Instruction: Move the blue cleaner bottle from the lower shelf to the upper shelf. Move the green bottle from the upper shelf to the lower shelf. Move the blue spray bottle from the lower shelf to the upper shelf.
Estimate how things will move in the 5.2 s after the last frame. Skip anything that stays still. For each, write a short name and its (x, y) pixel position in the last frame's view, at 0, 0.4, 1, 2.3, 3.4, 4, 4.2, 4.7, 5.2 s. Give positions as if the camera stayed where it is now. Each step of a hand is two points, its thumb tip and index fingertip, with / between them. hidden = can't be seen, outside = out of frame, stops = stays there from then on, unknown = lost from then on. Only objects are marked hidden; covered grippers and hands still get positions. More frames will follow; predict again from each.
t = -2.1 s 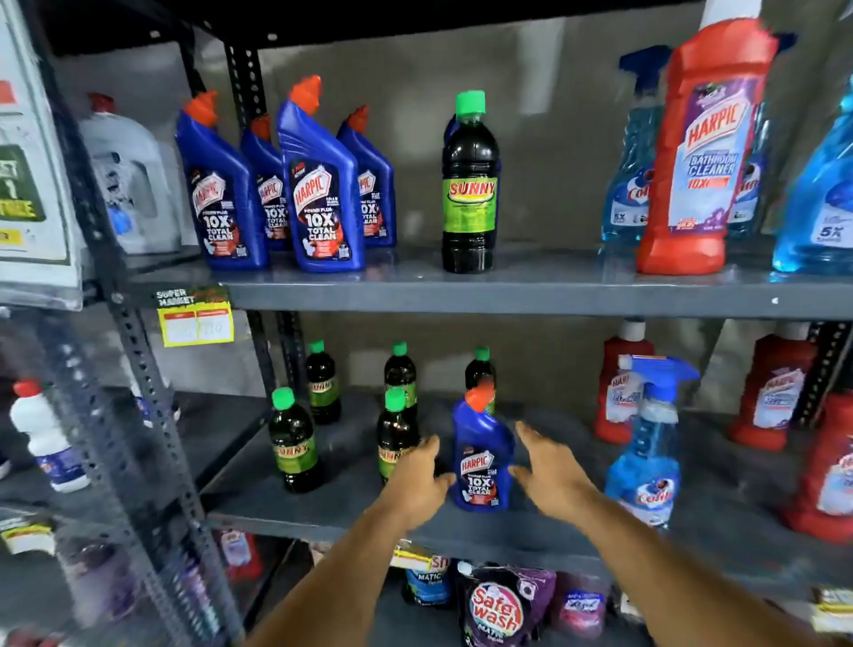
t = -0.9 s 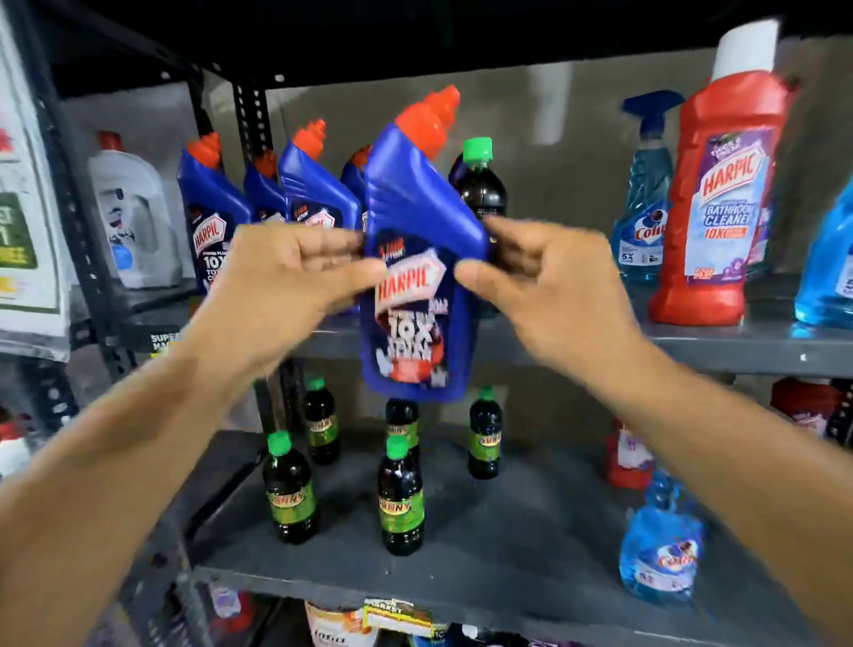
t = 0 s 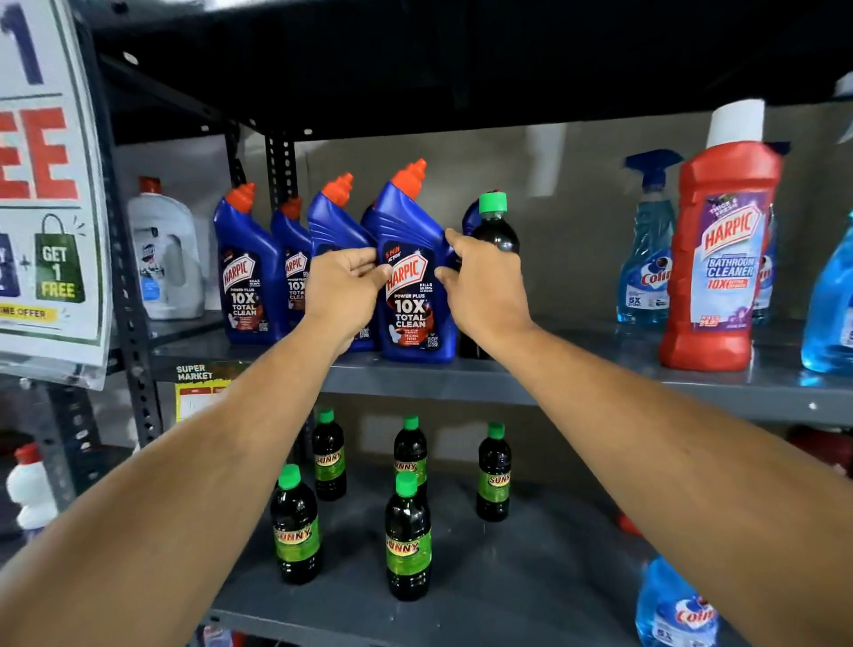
dark Sunny bottle with green cap: (493, 256) (493, 256) (489, 269) (486, 576) (522, 542) stops
blue Colin spray bottle: (677, 594) (677, 594) (677, 594) (677, 594) (669, 540) (740, 547) (810, 552) (696, 295) (619, 240)
left hand: (388, 269)/(383, 254) (421, 219)/(408, 192) (479, 309)/(479, 313) (477, 618)/(475, 592) (635, 584)/(631, 555) (674, 581)/(669, 543) (701, 580)/(722, 541) (631, 330)/(615, 305) (589, 274)/(570, 253)
right hand: (443, 266)/(451, 225) (515, 234)/(530, 186) (509, 307)/(499, 273) (499, 622)/(494, 568) (677, 580)/(661, 538) (735, 575)/(723, 527) (773, 577)/(773, 522) (709, 314)/(708, 282) (647, 262)/(643, 238)

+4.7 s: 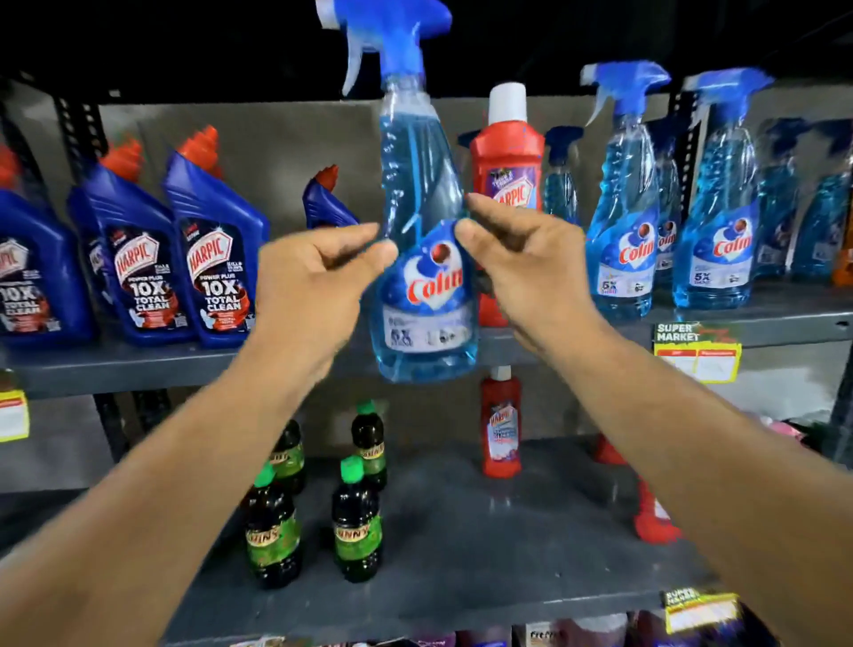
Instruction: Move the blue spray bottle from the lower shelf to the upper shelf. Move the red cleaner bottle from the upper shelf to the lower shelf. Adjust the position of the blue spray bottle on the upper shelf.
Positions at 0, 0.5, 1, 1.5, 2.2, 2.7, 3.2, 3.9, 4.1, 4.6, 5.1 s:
blue Colin spray bottle: (417, 207) (396, 165) (360, 136) (360, 136) (360, 136) (360, 136) (360, 136) (360, 136) (410, 223) (456, 146) (492, 153)
red Harpic bathroom cleaner bottle: (508, 193) (508, 193) (508, 193) (460, 123) (509, 425) (508, 452) (503, 446) (519, 465) stops
left hand: (389, 250)/(381, 227) (375, 200)/(362, 180) (427, 149)/(428, 140) (433, 150)/(434, 183) (486, 456)/(494, 437) (492, 471)/(495, 460) (483, 469)/(488, 454) (376, 254)/(363, 227) (392, 298)/(399, 282) (442, 232)/(445, 215) (471, 236)/(479, 212)
right hand: (458, 232)/(463, 204) (432, 190)/(432, 167) (533, 152)/(518, 133) (498, 159)/(469, 164) (531, 449)/(518, 420) (527, 470)/(517, 447) (523, 471)/(515, 449) (457, 280)/(463, 241) (432, 301)/(447, 261) (481, 241)/(464, 210) (520, 235)/(515, 206)

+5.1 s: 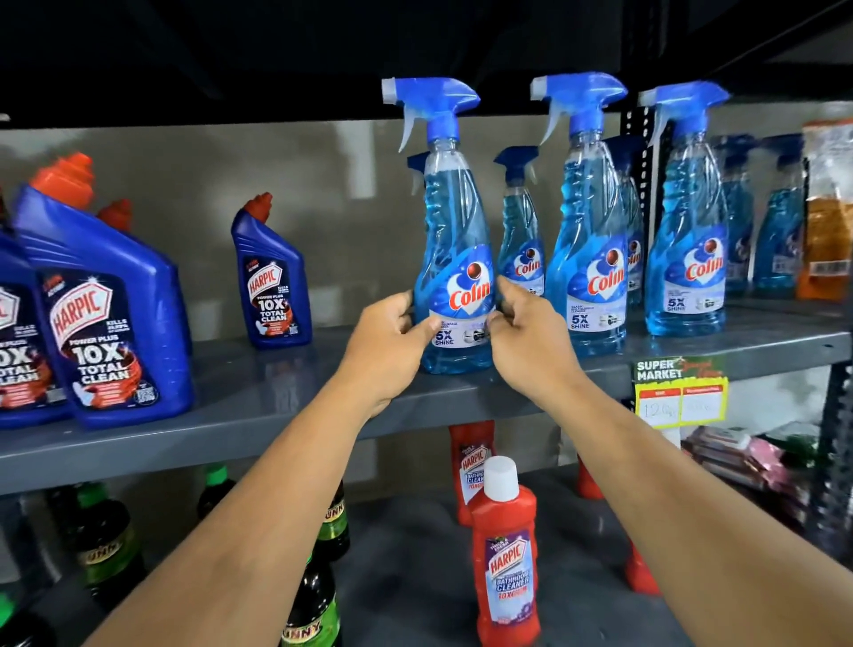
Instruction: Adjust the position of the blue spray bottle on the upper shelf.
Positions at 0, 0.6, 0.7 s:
right hand: (495, 313)/(487, 280) (514, 296)/(501, 269) (508, 294)/(504, 265)

